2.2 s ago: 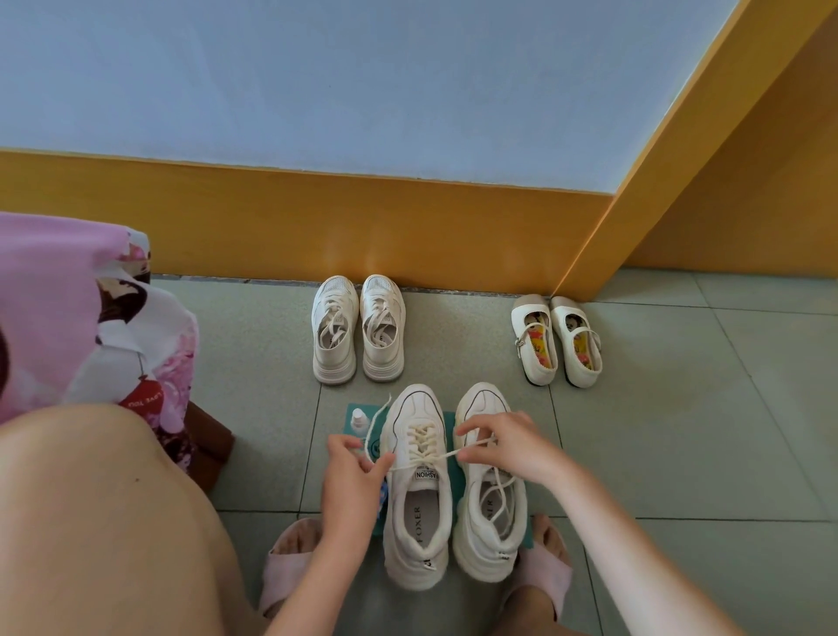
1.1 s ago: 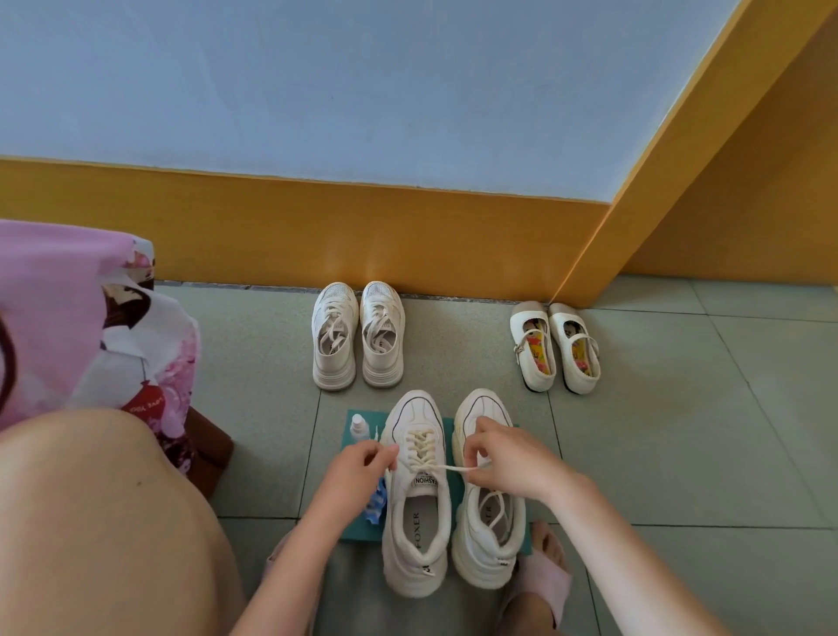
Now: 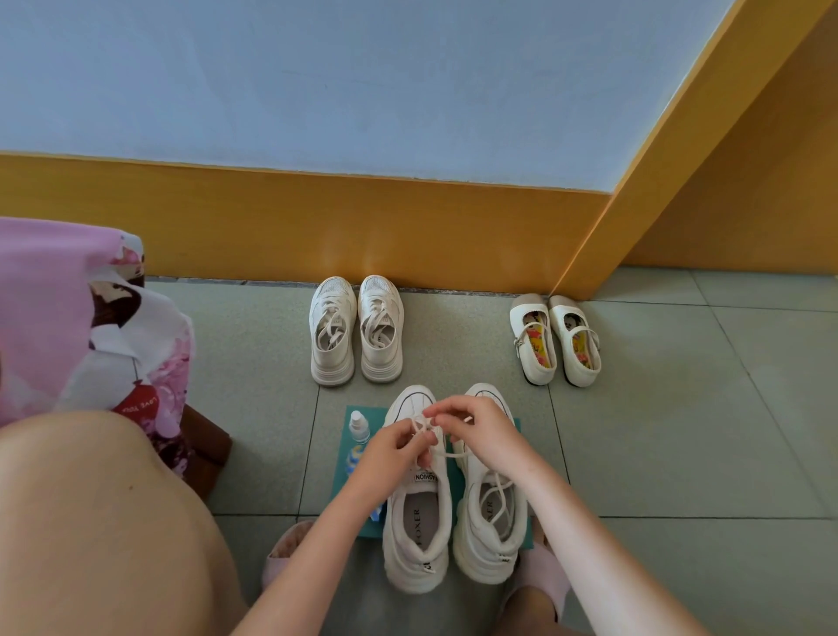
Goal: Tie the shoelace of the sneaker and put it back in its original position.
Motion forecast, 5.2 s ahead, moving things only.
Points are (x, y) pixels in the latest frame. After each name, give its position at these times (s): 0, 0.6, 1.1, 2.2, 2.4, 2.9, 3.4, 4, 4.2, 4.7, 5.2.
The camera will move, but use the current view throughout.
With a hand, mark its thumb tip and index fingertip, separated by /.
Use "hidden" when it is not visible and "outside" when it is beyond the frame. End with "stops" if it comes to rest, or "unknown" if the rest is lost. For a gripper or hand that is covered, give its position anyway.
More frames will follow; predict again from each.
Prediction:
left hand: (433, 431)/(434, 445) (426, 428)/(437, 424) (430, 440)/(434, 431) (425, 446)/(420, 436) (418, 439)/(417, 432) (371, 446)/(376, 448) (362, 450)/(362, 449) (351, 451)/(351, 451) (362, 437)/(364, 445) (475, 459)/(491, 445) (500, 443)/(499, 441)
right hand: (433, 418)/(421, 415) (444, 414)/(442, 416) (430, 459)/(428, 450) (434, 445)/(424, 439) (440, 445)/(437, 445) (478, 447)/(470, 450) (468, 459)/(471, 462) (477, 456)/(478, 457) (476, 449)/(471, 430) (501, 468)/(529, 483) (528, 422)/(534, 443)

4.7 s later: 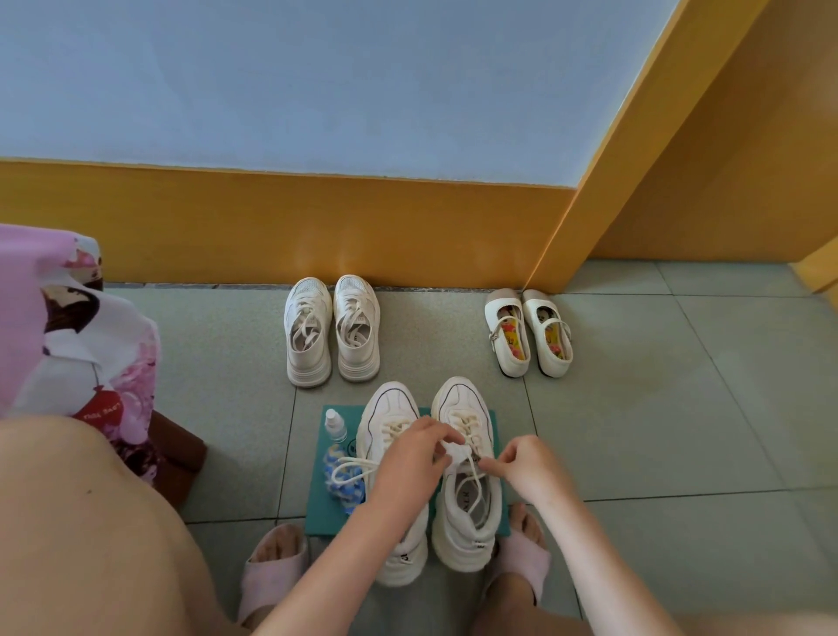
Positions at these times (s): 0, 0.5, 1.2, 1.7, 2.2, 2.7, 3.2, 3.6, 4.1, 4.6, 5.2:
left hand: (449, 449)/(464, 436) (473, 434)/(472, 432) (508, 400)/(516, 386) (483, 380)/(486, 382) (487, 394)/(483, 385) (476, 400)/(482, 379) (486, 401)/(483, 379) (479, 401)/(473, 380) (473, 394)/(465, 382) (429, 420)/(404, 385) (452, 441)/(450, 441)
right hand: (476, 457)/(502, 471) (499, 412)/(505, 432) (500, 354)/(505, 371) (490, 386)/(488, 392) (492, 414)/(486, 417) (492, 413)/(475, 396) (480, 423)/(470, 399) (527, 397)/(513, 372) (489, 416)/(485, 412) (512, 446)/(507, 443) (489, 466)/(490, 453)

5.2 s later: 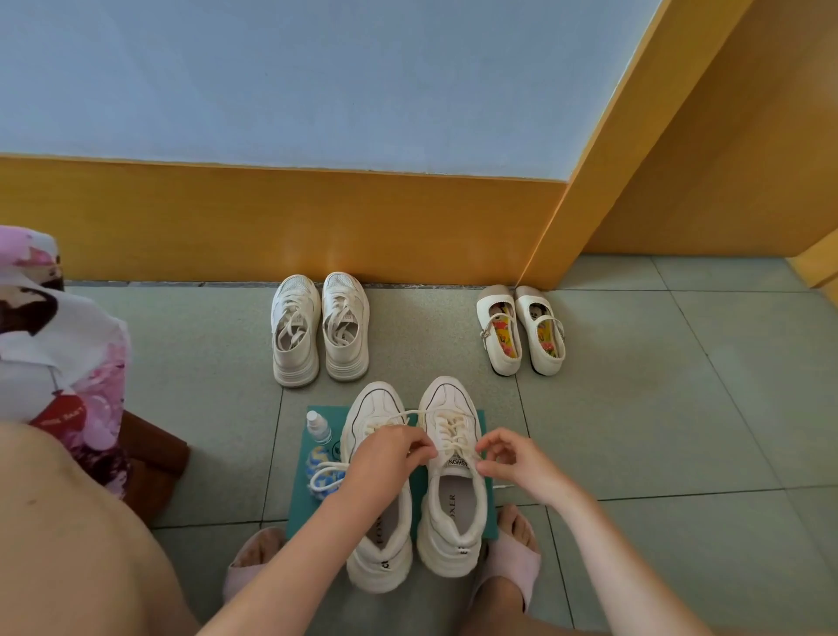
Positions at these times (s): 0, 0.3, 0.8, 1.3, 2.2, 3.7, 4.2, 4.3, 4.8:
left hand: (435, 443)/(434, 443) (432, 436)/(429, 438) (435, 415)/(424, 443) (455, 416)/(472, 425) (462, 411)/(476, 422) (462, 430)/(461, 422) (404, 422)/(407, 425) (400, 422)/(402, 425) (406, 434)/(411, 430)
right hand: (474, 468)/(476, 455) (484, 457)/(486, 460) (495, 459)/(498, 460) (466, 417)/(471, 421) (470, 413)/(472, 414) (468, 432)/(462, 432) (498, 459)/(497, 468) (501, 458)/(499, 467) (489, 450)/(492, 454)

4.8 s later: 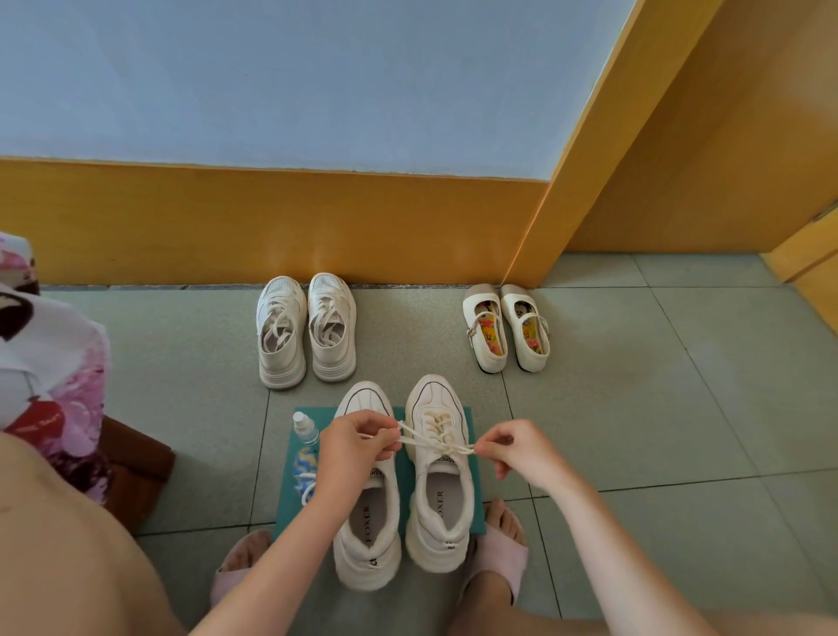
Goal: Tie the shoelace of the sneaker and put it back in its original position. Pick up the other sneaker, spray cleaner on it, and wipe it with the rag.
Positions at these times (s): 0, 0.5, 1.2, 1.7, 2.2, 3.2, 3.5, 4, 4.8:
white sneaker with black trim: (368, 486) (368, 486) (364, 485) (363, 482) (362, 480) (393, 319) stops
white sneaker with black trim: (440, 473) (440, 473) (435, 473) (435, 471) (436, 473) (443, 322) stops
left hand: (393, 432)/(397, 428) (377, 433)/(381, 431) (402, 474)/(338, 446) (402, 461)/(336, 448) (385, 461)/(340, 455) (402, 305)/(383, 309) (399, 304)/(381, 306) (408, 307)/(384, 303) (291, 300)/(255, 293)
right hand: (475, 446)/(478, 450) (487, 448)/(495, 465) (416, 463)/(465, 432) (415, 469)/(467, 433) (419, 467)/(466, 434) (439, 308)/(463, 304) (433, 307)/(455, 303) (428, 312)/(455, 303) (312, 306)/(354, 289)

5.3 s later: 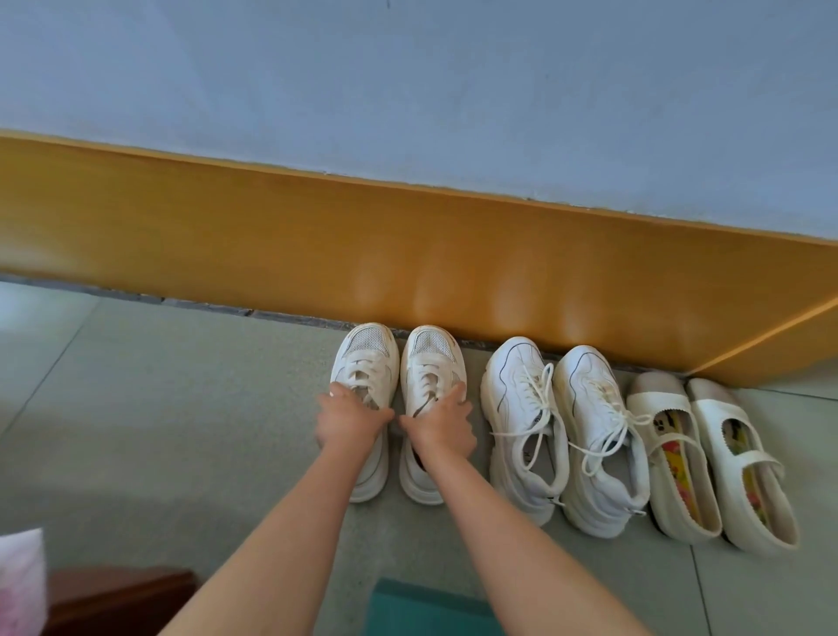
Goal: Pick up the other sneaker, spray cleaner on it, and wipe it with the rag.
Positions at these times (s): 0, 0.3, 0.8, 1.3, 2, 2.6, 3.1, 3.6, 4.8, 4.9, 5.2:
white mesh sneaker: (360, 412) (360, 412) (358, 403) (371, 364) outside outside outside outside stops
white mesh sneaker: (432, 413) (433, 413) (432, 410) (497, 402) outside outside outside outside stops
small clear spray bottle: outside outside outside outside outside outside outside outside outside outside (630, 607)
blue and white patterned rag: outside outside outside outside outside outside outside outside outside outside (411, 611)
left hand: (392, 412)/(337, 395) (384, 410)/(332, 399) (371, 400)/(338, 407) (375, 360)/(343, 366) outside outside outside outside outside outside outside/(397, 631)
right hand: (394, 416)/(464, 383) (406, 417)/(463, 397) (416, 408)/(461, 391) (479, 408)/(528, 382) outside outside outside outside outside/(364, 634) outside/(396, 628) (610, 578)/(573, 563)

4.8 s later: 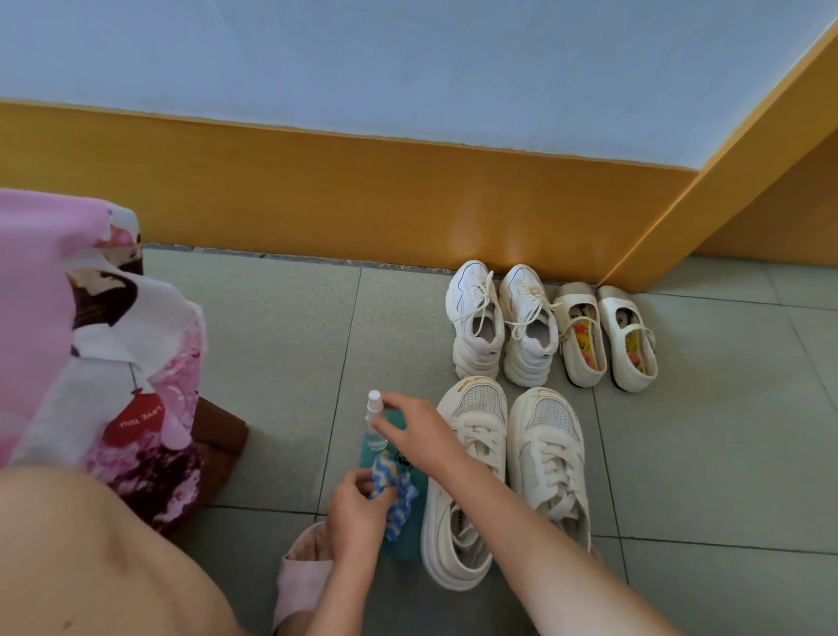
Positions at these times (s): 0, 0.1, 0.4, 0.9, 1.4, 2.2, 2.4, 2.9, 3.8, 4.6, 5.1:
small clear spray bottle: (376, 421) (391, 388) (511, 349) (518, 343) (477, 337) (465, 349) (471, 346) (513, 348) (551, 348) (557, 363) (554, 363)
blue and white patterned rag: (393, 493) (390, 481) (399, 422) (405, 401) (403, 405) stops
left hand: (391, 487)/(376, 476) (387, 476)/(372, 465) (400, 411)/(390, 401) (406, 382)/(400, 377) (403, 385)/(397, 378) (399, 390)/(392, 383) (402, 390)/(394, 381) (407, 388)/(398, 381) stops
right hand: (370, 413)/(370, 400) (391, 376)/(388, 375) (501, 337)/(484, 337) (518, 294)/(502, 344) (456, 333)/(494, 352) (442, 352)/(482, 354) (448, 345)/(487, 354) (489, 343)/(524, 362) (522, 332)/(553, 364) (532, 356)/(563, 380) (530, 353)/(562, 380)

